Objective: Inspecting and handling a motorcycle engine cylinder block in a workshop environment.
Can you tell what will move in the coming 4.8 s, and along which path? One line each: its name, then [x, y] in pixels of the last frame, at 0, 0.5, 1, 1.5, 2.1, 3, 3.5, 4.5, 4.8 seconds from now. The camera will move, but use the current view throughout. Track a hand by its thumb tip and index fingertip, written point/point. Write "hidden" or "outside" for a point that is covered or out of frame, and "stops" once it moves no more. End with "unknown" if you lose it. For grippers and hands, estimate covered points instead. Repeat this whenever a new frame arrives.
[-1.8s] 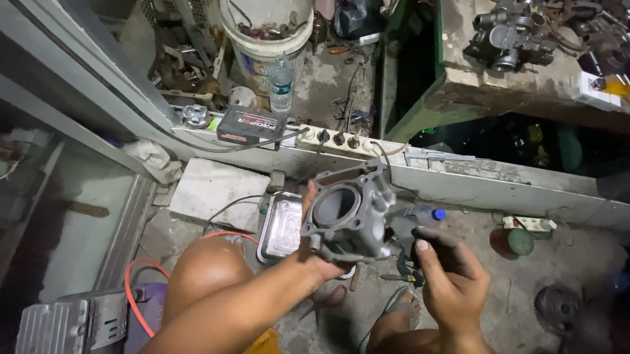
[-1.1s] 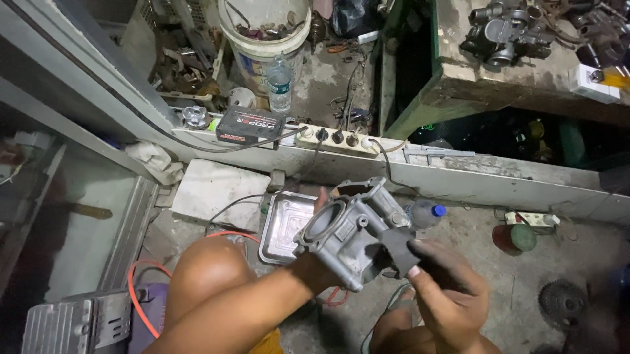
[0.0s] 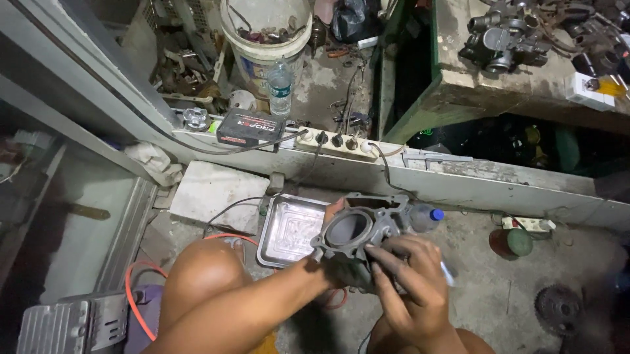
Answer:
grey metal engine cylinder block: [361, 236] [351, 230] [346, 219] [344, 212] [348, 213] [343, 212] [353, 213] [347, 215] [345, 214]
left hand: [336, 195]/[378, 212] [330, 192]/[370, 210] [325, 184]/[363, 202] [326, 180]/[363, 200] [328, 174]/[364, 195] [331, 174]/[365, 196] [334, 177]/[367, 199] [337, 181]/[365, 206] [334, 180]/[360, 205]
right hand: [376, 265]/[373, 247] [353, 293]/[364, 247] [347, 282]/[367, 234] [356, 289]/[368, 232] [347, 275]/[373, 221] [393, 291]/[366, 226] [370, 264]/[375, 219] [380, 277]/[377, 223] [383, 283]/[373, 222]

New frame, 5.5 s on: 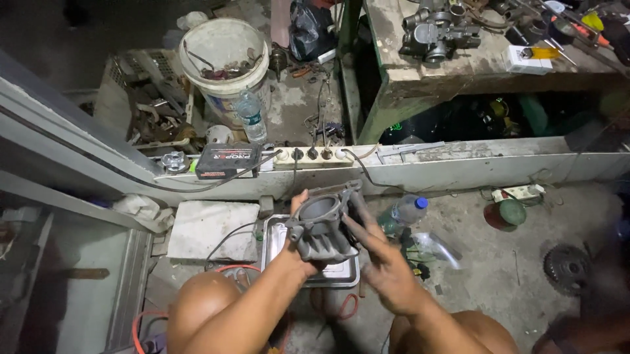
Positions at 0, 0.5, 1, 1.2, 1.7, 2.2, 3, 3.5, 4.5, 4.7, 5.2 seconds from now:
grey metal engine cylinder block: [324, 222] [324, 221] [324, 222] [325, 220] [329, 221] [325, 218] [329, 206] [346, 215] [340, 211] [339, 206] [315, 193]
small dark grey sandpaper piece: hidden hidden hidden [356, 231] [371, 225] [366, 224] [365, 219] [365, 216] [456, 179] [429, 185] [354, 221]
left hand: [303, 189]/[331, 206] [300, 186]/[327, 203] [300, 189]/[326, 206] [300, 188]/[326, 205] [301, 190]/[331, 208] [296, 190]/[326, 203] [310, 192]/[327, 194] [327, 195]/[351, 211] [324, 187]/[346, 197] [318, 182]/[341, 192] [304, 188]/[312, 180]
right hand: [362, 263]/[343, 217] [344, 250]/[344, 209] [340, 266]/[345, 218] [353, 246]/[345, 219] [365, 230]/[355, 228] [357, 235]/[352, 223] [355, 218]/[356, 208] [361, 221]/[362, 209] [457, 180]/[467, 163] [419, 194]/[429, 183] [338, 245]/[338, 215]

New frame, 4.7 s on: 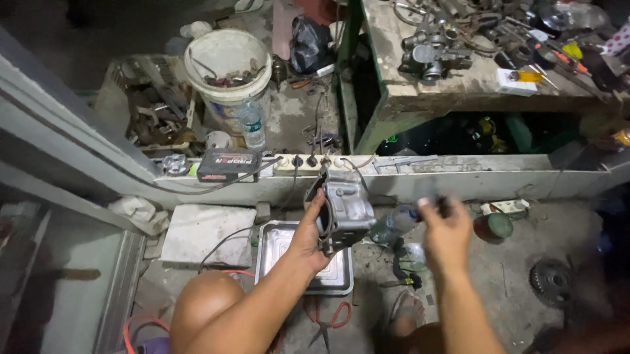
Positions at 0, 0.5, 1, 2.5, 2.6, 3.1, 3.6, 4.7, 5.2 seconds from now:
grey metal engine cylinder block: [342, 209] [320, 196] [323, 201] [323, 200] [322, 201] [332, 208] [337, 203] [352, 223] [354, 225]
small dark grey sandpaper piece: [427, 193] [358, 223] [359, 213] hidden hidden hidden [402, 205] [367, 239] [365, 236]
left hand: [323, 186]/[343, 197] [310, 190]/[317, 184] [324, 194]/[310, 191] [315, 195]/[306, 200] [324, 184]/[314, 188] [324, 194]/[322, 192] [334, 185]/[341, 191] [342, 211]/[340, 210] [353, 199]/[355, 212]
right hand: [417, 200]/[427, 191] [342, 245]/[343, 216] [340, 244]/[343, 223] [339, 235]/[343, 212] [336, 238]/[340, 215] [353, 250]/[353, 225] [410, 206]/[409, 194] [363, 227]/[372, 201] [362, 225]/[369, 211]

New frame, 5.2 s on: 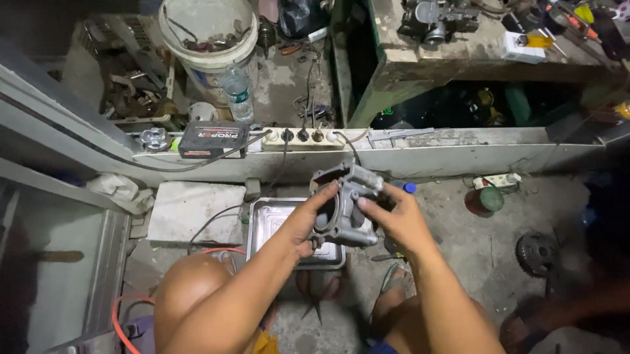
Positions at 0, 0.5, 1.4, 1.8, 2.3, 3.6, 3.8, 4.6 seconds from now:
grey metal engine cylinder block: [345, 206] [347, 207] [344, 208] [343, 209] [342, 208] [336, 207] stops
left hand: [345, 179]/[348, 192] [343, 178]/[350, 195] [344, 177]/[354, 195] [338, 186]/[349, 203] [336, 184]/[350, 199] [330, 187]/[330, 198] [327, 182]/[331, 196] [318, 189]/[313, 190]
right hand: [354, 205]/[362, 191] [357, 226]/[370, 190] [360, 204]/[366, 188] [352, 220]/[357, 191] [352, 210]/[355, 190] [347, 225]/[352, 201] [347, 221]/[353, 205] [353, 209]/[353, 201]

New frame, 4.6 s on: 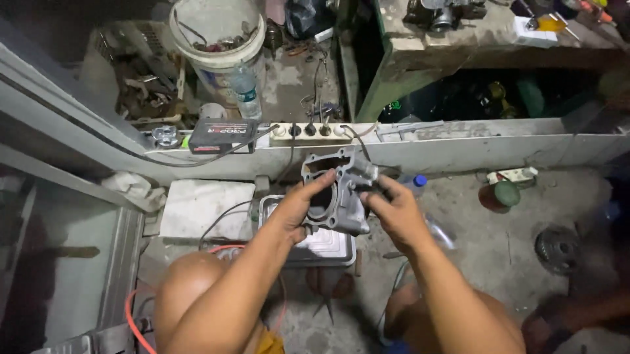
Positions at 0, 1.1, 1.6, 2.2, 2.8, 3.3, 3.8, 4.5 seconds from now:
grey metal engine cylinder block: [340, 194] [345, 188] [350, 189] [357, 196] [364, 212] [371, 221] [373, 230] [367, 226]
small dark grey sandpaper piece: [364, 199] [368, 198] [364, 205] [364, 209] [377, 213] [380, 223] [383, 237] [381, 237]
left hand: [324, 176]/[320, 179] [335, 163]/[345, 176] [337, 163]/[354, 178] [348, 171]/[364, 188] [355, 184]/[368, 204] [361, 193]/[376, 204] [369, 200]/[382, 214] [366, 198]/[380, 215]
right hand: [359, 195]/[359, 187] [354, 208]/[368, 183] [372, 200]/[370, 193] [374, 192]/[387, 186] [376, 219]/[407, 147] [381, 227]/[410, 131] [381, 245]/[397, 139] [370, 248]/[384, 144]

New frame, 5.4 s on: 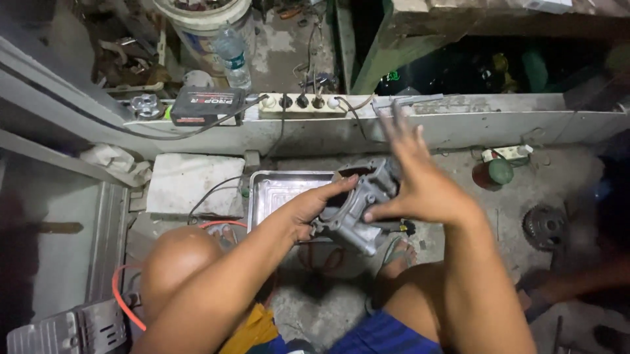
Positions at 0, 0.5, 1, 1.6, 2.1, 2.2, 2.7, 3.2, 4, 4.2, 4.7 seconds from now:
grey metal engine cylinder block: [358, 205] [371, 203] [353, 161] [353, 158] [355, 165] [357, 170] [357, 172] [359, 171] [345, 169] [345, 175] [342, 166]
small dark grey sandpaper piece: [373, 213] [385, 213] [368, 172] [368, 181] [363, 179] [366, 189] [365, 190] [368, 185] [356, 192] [357, 200] [356, 186]
left hand: [357, 180]/[367, 198] [368, 180]/[371, 180] [346, 141]/[354, 151] [336, 136]/[350, 142] [340, 146]/[355, 148] [342, 150]/[352, 150] [342, 149]/[362, 157] [348, 147]/[360, 156] [344, 139]/[354, 156] [343, 145]/[353, 164] [329, 139]/[351, 161]
right hand: [365, 223]/[382, 106] [379, 222]/[397, 114] [358, 188]/[373, 159] [367, 157]/[373, 143] [365, 169]/[371, 146] [360, 183]/[366, 154] [360, 206]/[364, 166] [369, 177]/[371, 158] [366, 175]/[370, 144] [355, 187]/[359, 155] [349, 176]/[355, 145]

